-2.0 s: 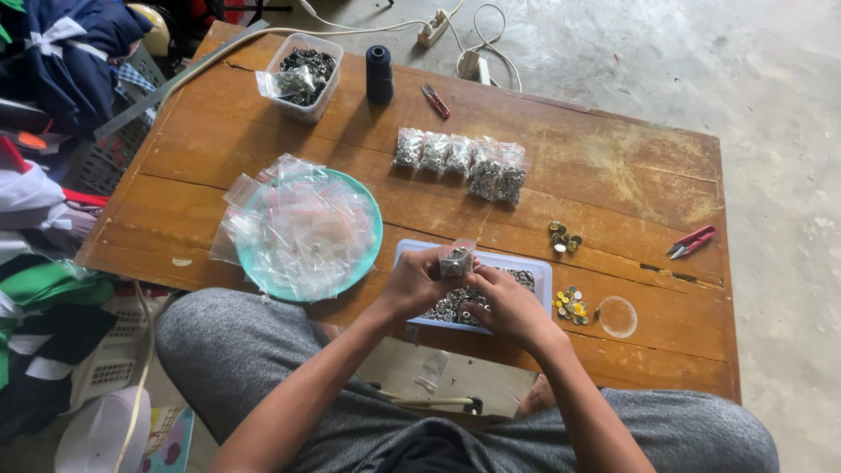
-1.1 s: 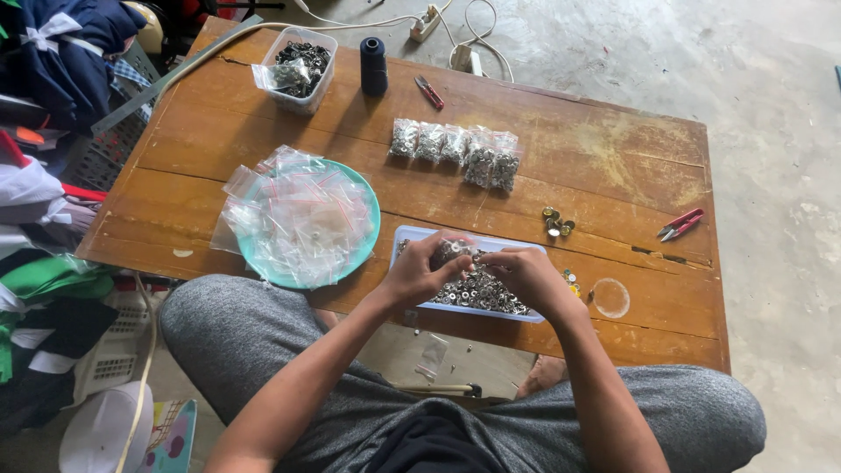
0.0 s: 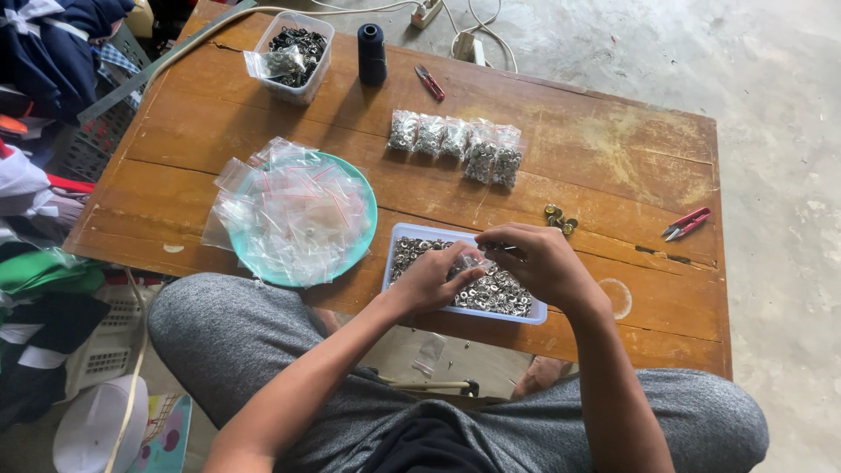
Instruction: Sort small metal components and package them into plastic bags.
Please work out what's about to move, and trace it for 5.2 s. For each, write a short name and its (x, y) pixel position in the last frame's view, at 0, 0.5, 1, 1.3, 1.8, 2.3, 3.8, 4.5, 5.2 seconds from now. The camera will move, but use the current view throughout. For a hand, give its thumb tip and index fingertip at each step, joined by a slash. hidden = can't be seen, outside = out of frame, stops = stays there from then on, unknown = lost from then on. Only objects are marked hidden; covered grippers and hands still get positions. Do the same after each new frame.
clear zip bag full of metal parts: (465, 263) (465, 265) (443, 244) (434, 241) (451, 256) (462, 267) (466, 268) stops
left hand: (483, 273)/(480, 259) (483, 273)/(481, 262) (471, 245)/(467, 241) (458, 236)/(454, 241) (473, 265)/(467, 256) (482, 282)/(478, 267) (484, 285)/(480, 282) (478, 289)/(471, 275) (480, 294)/(477, 275)
right hand: (490, 258)/(478, 240) (508, 252)/(496, 242) (467, 275)/(465, 259) (453, 281)/(452, 278) (494, 255)/(485, 243) (488, 262)/(474, 251) (487, 259)/(476, 250) (488, 268)/(473, 255) (489, 269)/(475, 249)

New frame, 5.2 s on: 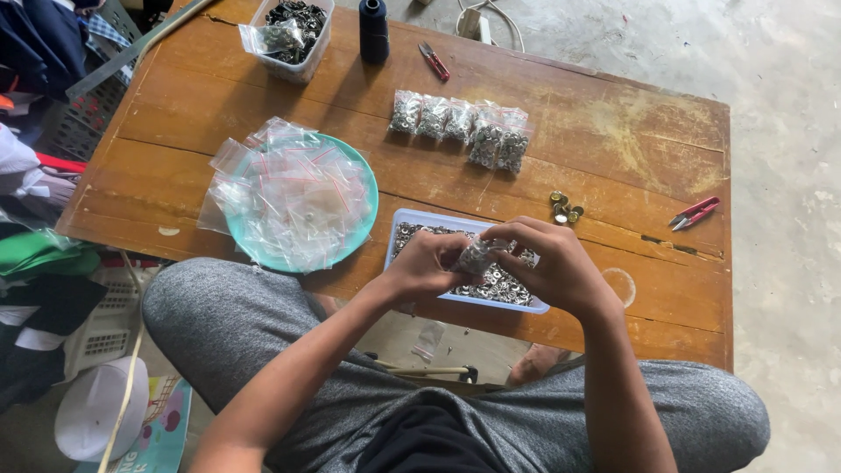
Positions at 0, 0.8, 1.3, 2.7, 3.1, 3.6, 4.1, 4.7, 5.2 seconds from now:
clear zip bag full of metal parts: (476, 255) (473, 248) (475, 249) (472, 252) (462, 260) (485, 163) (465, 139) (462, 131) (462, 131)
left hand: (485, 282)/(482, 263) (488, 268)/(480, 260) (484, 278)/(483, 252) (484, 272)/(479, 260) (487, 282)/(476, 273) (464, 262)/(462, 232) (472, 275)/(472, 267) (444, 232)/(414, 238) (361, 206)/(336, 167)
right hand: (495, 256)/(480, 236) (494, 253)/(480, 231) (493, 260)/(482, 234) (480, 251)/(469, 246) (479, 257)/(467, 247) (494, 155)/(498, 134) (473, 125)/(462, 118) (498, 209)/(487, 195) (518, 253)/(510, 236)

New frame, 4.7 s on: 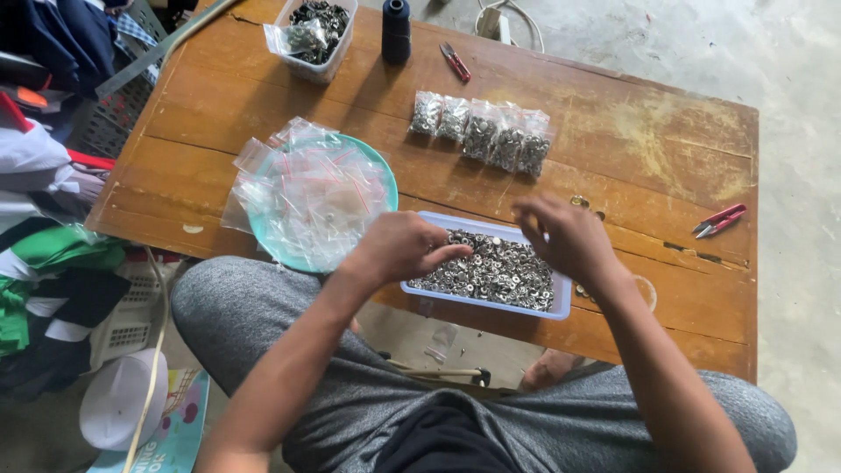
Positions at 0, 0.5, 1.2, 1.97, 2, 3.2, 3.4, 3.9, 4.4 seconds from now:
small clear zip bag: hidden hidden (443, 257) (479, 291) (479, 291) (492, 278) (487, 286) stops
left hand: (466, 251)/(434, 254) (380, 217)/(355, 177) (465, 283)/(453, 235) (499, 308)/(496, 272) (500, 308)/(497, 272) (499, 310)/(514, 253) (496, 301)/(510, 264) (497, 303)/(508, 256) (499, 306)/(513, 271)
right hand: (522, 225)/(510, 210) (542, 271)/(533, 253) (529, 286)/(513, 274) (493, 317)/(487, 298) (493, 316)/(487, 297) (505, 303)/(490, 284) (512, 308)/(489, 295) (507, 308)/(486, 294) (503, 309)/(489, 294)

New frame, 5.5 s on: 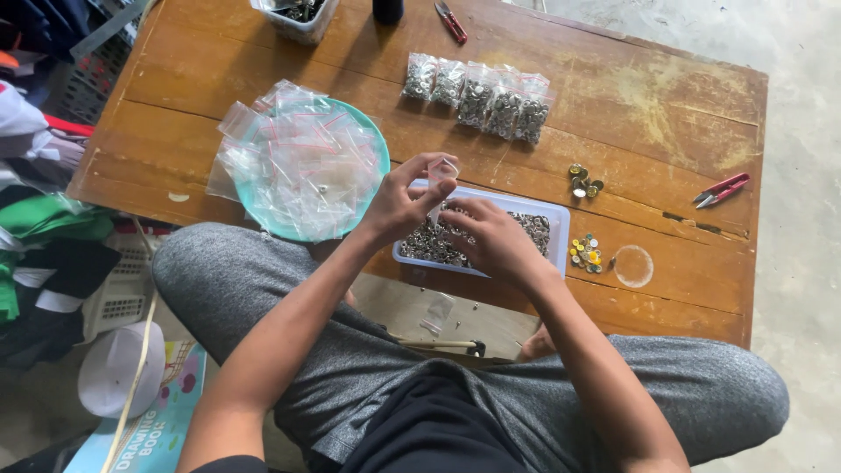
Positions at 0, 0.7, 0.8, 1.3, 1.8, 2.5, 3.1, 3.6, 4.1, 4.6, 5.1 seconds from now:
small clear zip bag: (439, 185) (451, 195) (450, 209) (470, 231) (476, 234) (472, 239) (471, 236) (460, 214) (464, 222) (467, 236) (455, 216)
left hand: (457, 182)/(457, 158) (472, 205)/(468, 172) (475, 226)/(474, 193) (476, 249)/(482, 210) (485, 249)/(487, 213) (480, 255)/(487, 220) (483, 249)/(487, 221) (480, 226)/(480, 200) (483, 236)/(483, 202) (478, 250)/(481, 218) (482, 230)/(470, 206)
right hand: (450, 237)/(439, 217) (505, 244)/(495, 245) (517, 245)/(504, 240) (499, 243)/(487, 230) (514, 239)/(504, 226) (497, 242)/(495, 223) (511, 235)/(504, 217) (480, 237)/(483, 217) (502, 239)/(490, 233) (494, 236)/(482, 216) (519, 235)/(510, 213)

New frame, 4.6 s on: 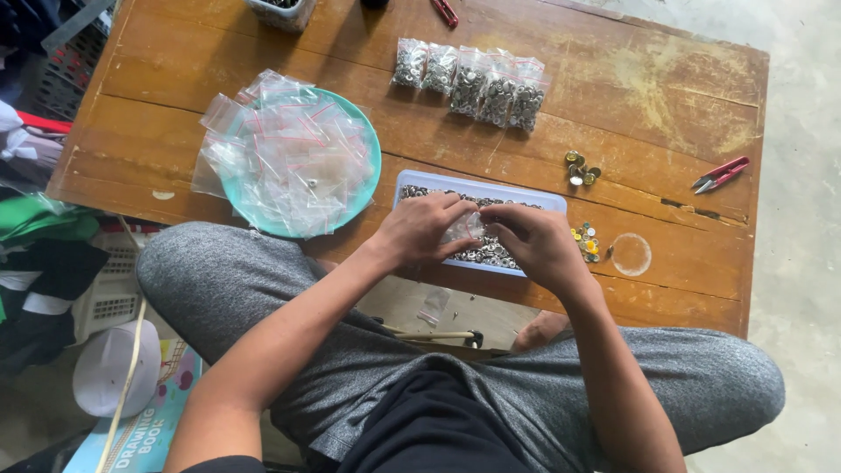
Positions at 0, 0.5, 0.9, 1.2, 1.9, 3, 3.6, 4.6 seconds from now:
small clear zip bag: (464, 229) (451, 209) (451, 204) (461, 226) (459, 231) (449, 210) (461, 229) (433, 187)
left hand: (475, 243)/(477, 210) (479, 224)/(466, 198) (474, 213)/(465, 189) (478, 242)/(476, 209) (476, 248)/(473, 215) (473, 222)/(459, 199) (475, 243)/(470, 216) (455, 191)/(453, 171)
right hand: (491, 229)/(479, 209) (517, 227)/(508, 204) (486, 244)/(469, 227) (507, 223)/(490, 208) (488, 233)/(474, 224) (491, 233)/(482, 233) (489, 231)/(483, 212) (479, 227)/(466, 216)

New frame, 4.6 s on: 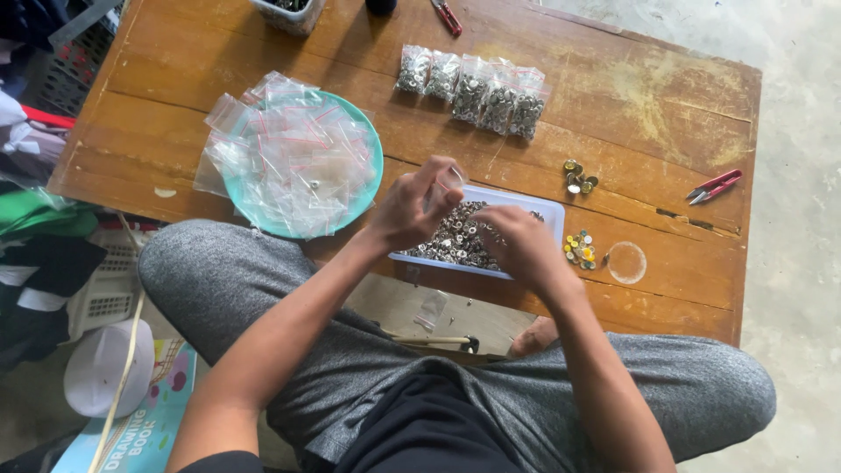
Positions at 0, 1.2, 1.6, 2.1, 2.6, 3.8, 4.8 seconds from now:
small clear zip bag: (440, 191) (445, 210) (452, 219) (458, 226) (466, 233) stops
left hand: (463, 195)/(460, 175) (468, 222)/(459, 198) (476, 231)/(464, 210) (481, 247)/(468, 214) (488, 250)/(479, 217) stops
right hand: (483, 231)/(471, 220) (484, 260)/(484, 217) (506, 238)/(491, 228) (499, 253)/(491, 240) (503, 245)/(496, 241) (500, 249)/(493, 238) (499, 232)/(494, 220)

